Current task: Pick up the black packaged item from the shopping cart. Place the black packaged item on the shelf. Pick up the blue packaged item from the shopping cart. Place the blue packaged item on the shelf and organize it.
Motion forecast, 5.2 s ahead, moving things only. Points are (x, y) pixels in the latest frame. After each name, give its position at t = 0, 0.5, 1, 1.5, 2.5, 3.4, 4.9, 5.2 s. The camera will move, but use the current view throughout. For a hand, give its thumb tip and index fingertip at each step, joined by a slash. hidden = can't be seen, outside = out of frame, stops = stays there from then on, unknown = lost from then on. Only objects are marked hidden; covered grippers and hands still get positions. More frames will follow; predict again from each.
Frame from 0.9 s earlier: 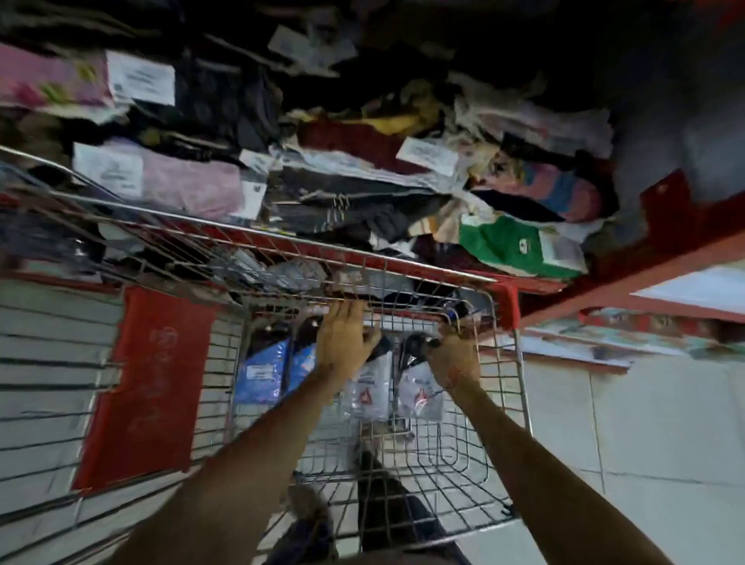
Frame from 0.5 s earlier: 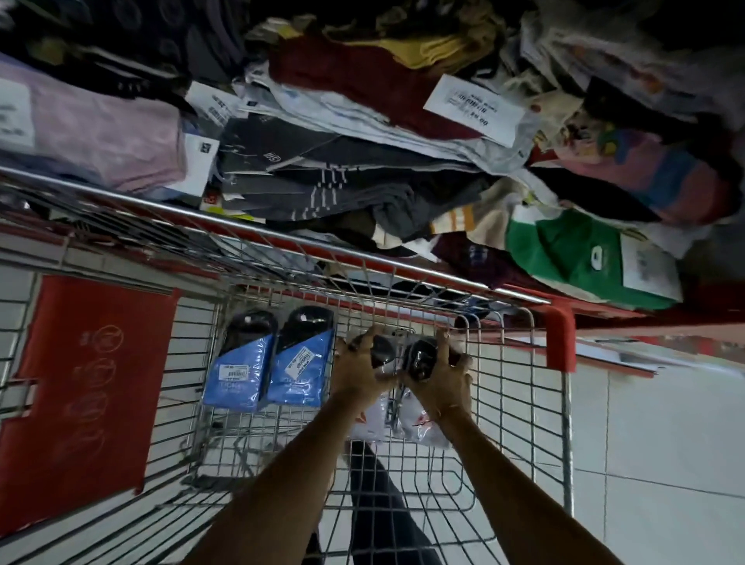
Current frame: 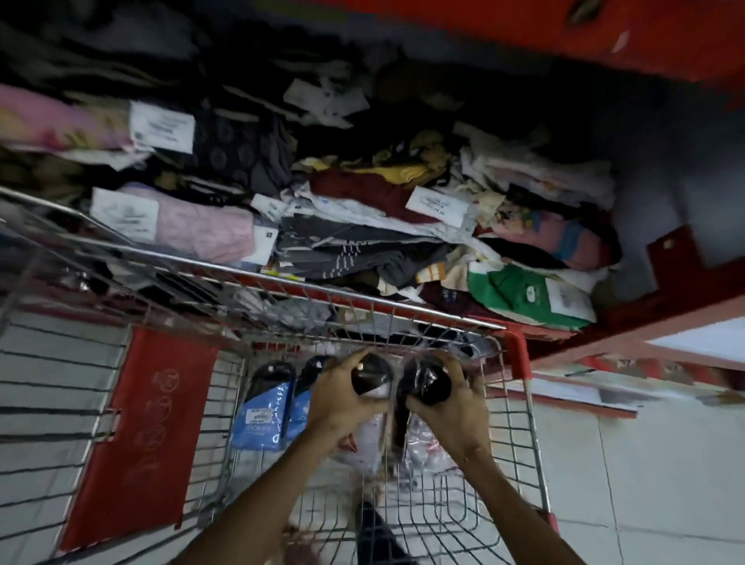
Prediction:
black and grey Reebok sock pack: (363, 408) (413, 278) hidden outside outside stops
black and grey Reebok sock pack: (426, 416) (567, 299) hidden outside outside stops
blue and black Jockey sock pack: (264, 405) (264, 405) (264, 405) (264, 405) (264, 405) (267, 403) (109, 242) outside
blue and black Jockey sock pack: (305, 401) (305, 401) (305, 401) (305, 401) (305, 401) (310, 396) (271, 259) hidden
left hand: (395, 407)/(372, 349) (477, 255)/(439, 128) unknown
right hand: (405, 402)/(438, 356) (533, 272)/(632, 175) unknown

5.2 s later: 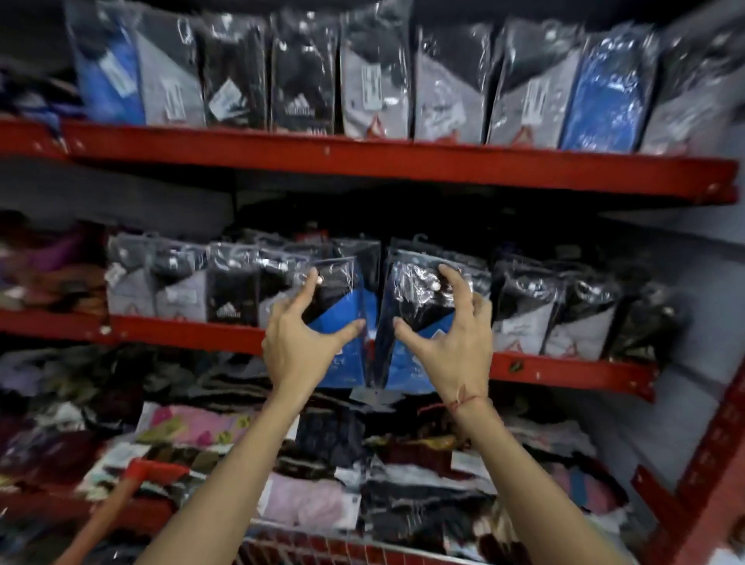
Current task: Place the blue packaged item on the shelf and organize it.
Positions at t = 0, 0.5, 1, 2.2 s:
blue and black Jockey sock pack: (338, 323) (348, 276) (351, 291) (350, 294)
blue and black Jockey sock pack: (424, 324) (403, 276) (400, 295) (401, 298)
left hand: (365, 319)/(312, 268) (371, 285)/(334, 243) (366, 292)/(347, 262) (527, 324)/(522, 271)
right hand: (395, 318)/(440, 266) (379, 276)/(412, 238) (387, 294)/(412, 269) (543, 301)/(573, 281)

